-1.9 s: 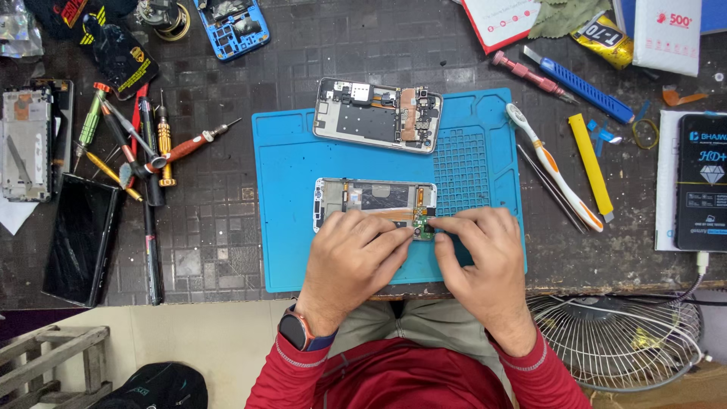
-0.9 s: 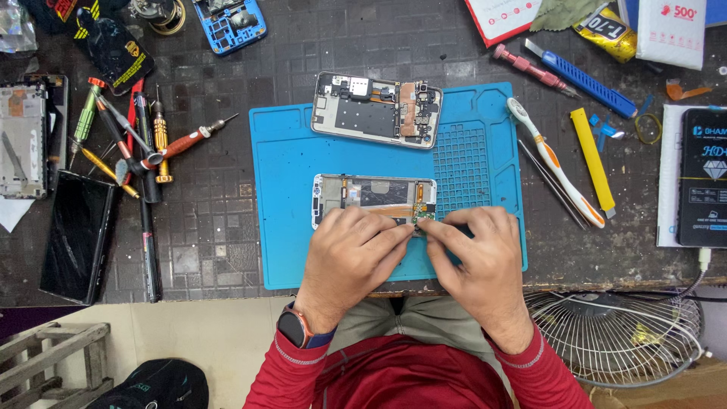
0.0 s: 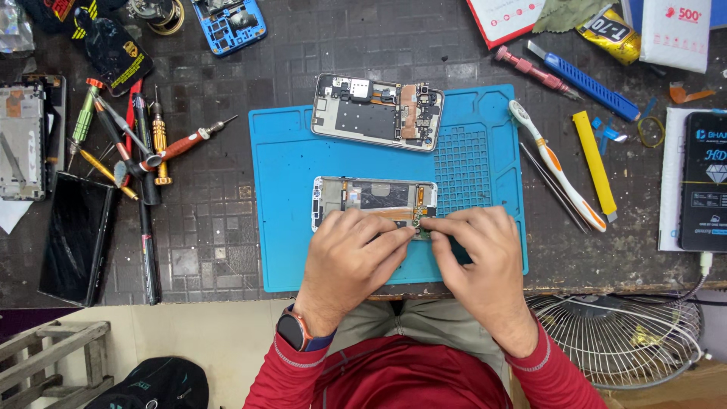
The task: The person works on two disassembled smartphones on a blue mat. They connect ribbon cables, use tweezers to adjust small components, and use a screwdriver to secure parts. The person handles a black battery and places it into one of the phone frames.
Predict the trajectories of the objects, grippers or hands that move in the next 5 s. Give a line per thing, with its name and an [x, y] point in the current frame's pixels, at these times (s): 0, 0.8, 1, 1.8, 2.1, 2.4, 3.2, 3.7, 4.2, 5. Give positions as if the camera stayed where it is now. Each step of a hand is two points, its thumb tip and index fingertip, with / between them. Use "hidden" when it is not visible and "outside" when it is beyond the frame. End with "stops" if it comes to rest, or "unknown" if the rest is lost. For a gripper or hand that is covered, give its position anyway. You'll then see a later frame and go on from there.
right hand: [437, 235]/[430, 223] [429, 219]/[435, 207] [428, 220]/[437, 210] [426, 222]/[434, 212] stops

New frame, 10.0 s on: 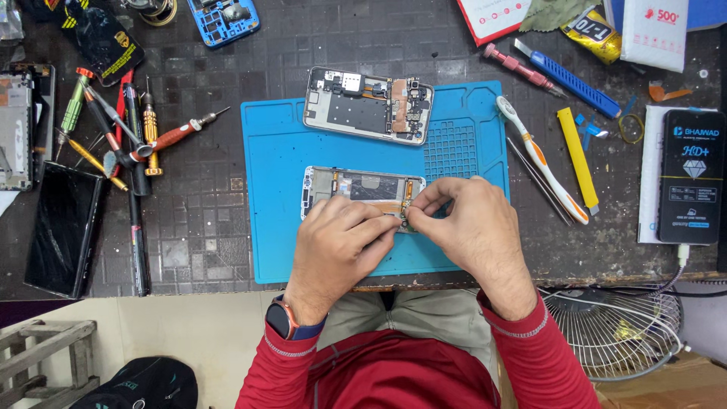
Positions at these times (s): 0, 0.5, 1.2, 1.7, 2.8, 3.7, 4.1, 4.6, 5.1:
left hand: [390, 232]/[393, 221] [391, 231]/[390, 221] [393, 233]/[392, 224] [392, 236]/[393, 227] [353, 246]/[336, 209] [382, 256]/[372, 235] [496, 296]/[495, 270] [508, 285]/[497, 269] [501, 266]/[506, 235]
right hand: [411, 214]/[421, 209] [411, 214]/[421, 208] [408, 216]/[421, 210] [408, 216]/[421, 209] [434, 230]/[443, 210] [619, 261]/[625, 249] [598, 262]/[560, 252] [580, 267]/[539, 264] [584, 256]/[563, 256]

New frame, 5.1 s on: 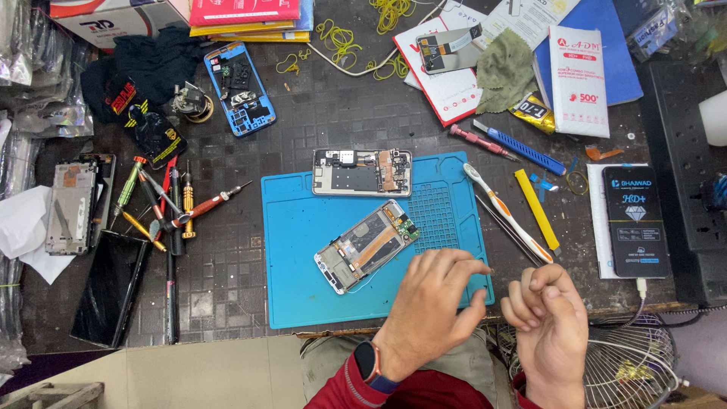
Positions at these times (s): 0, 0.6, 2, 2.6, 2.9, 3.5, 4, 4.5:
white phone frame with orange ribbon cable: [367, 247] [370, 245] [375, 260] stops
left hand: [480, 298]/[480, 271] [362, 288]/[343, 238] [360, 272]/[353, 248] [360, 273]/[351, 246] [366, 283]/[350, 248] [401, 288]/[395, 271] [394, 280]/[393, 267] [397, 282]/[393, 269]
right hand: [550, 287]/[535, 289] [510, 292]/[507, 287] [436, 296]/[409, 267] [437, 297]/[412, 270] [437, 298]/[410, 270] [436, 293]/[413, 267] stops

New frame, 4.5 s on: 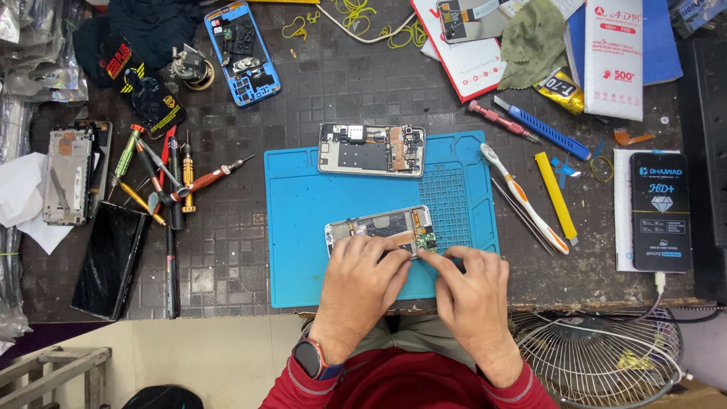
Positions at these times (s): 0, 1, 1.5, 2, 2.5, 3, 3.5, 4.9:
white phone frame with orange ribbon cable: [381, 237] [381, 240] [381, 240] [382, 240] [381, 239] [382, 239] [386, 240] [401, 239]
thin white antenna cable: hidden [394, 274] [393, 281] [384, 265] [383, 265] [375, 275] [374, 272] [395, 262]
left hand: [407, 266]/[403, 252] [383, 292]/[375, 289] [372, 300]/[370, 295] [351, 276]/[345, 275] [349, 276]/[340, 278] [362, 284]/[330, 250] [345, 258]/[329, 234] [372, 260]/[343, 230]
right hand: [444, 276]/[425, 251] [442, 279]/[423, 254] [442, 279]/[422, 255] [441, 282]/[420, 256] [442, 281]/[410, 259] [430, 287]/[400, 260] [438, 302]/[408, 261] [422, 300]/[378, 268]

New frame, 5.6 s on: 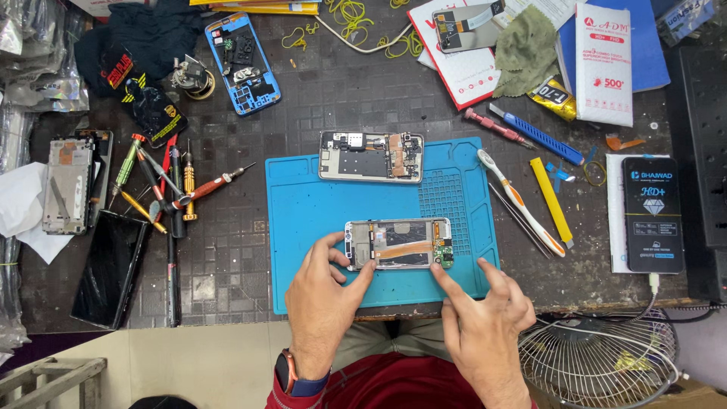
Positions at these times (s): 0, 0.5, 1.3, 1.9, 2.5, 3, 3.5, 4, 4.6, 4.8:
left hand: [374, 266]/[340, 237] [373, 265]/[341, 237] [373, 266]/[330, 212] [382, 270]/[346, 215] [393, 282]/[345, 217] [391, 274]/[346, 217] [391, 268]/[343, 219] stops
right hand: [448, 307]/[435, 273] [446, 303]/[437, 267] [446, 305]/[432, 269] [444, 307]/[427, 271] [424, 305]/[405, 271] [422, 304]/[402, 271] [426, 301]/[408, 271] [454, 301]/[435, 271] [489, 261]/[499, 240] [518, 237]/[529, 225]

